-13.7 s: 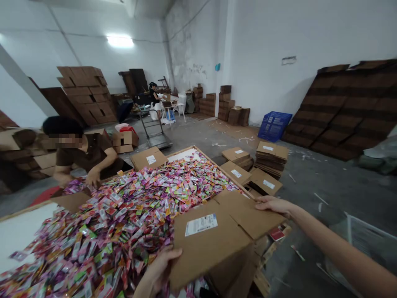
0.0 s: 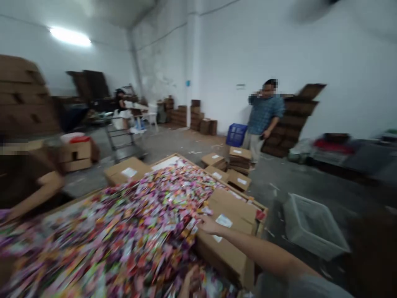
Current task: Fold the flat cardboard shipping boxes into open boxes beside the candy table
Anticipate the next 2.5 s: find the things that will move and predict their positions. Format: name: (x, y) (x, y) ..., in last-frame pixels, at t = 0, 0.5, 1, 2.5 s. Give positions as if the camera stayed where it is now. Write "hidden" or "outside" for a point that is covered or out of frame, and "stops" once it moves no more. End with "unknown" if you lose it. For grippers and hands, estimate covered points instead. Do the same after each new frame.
brown cardboard box with white label: (228, 228) (232, 225) (236, 221) (254, 209)

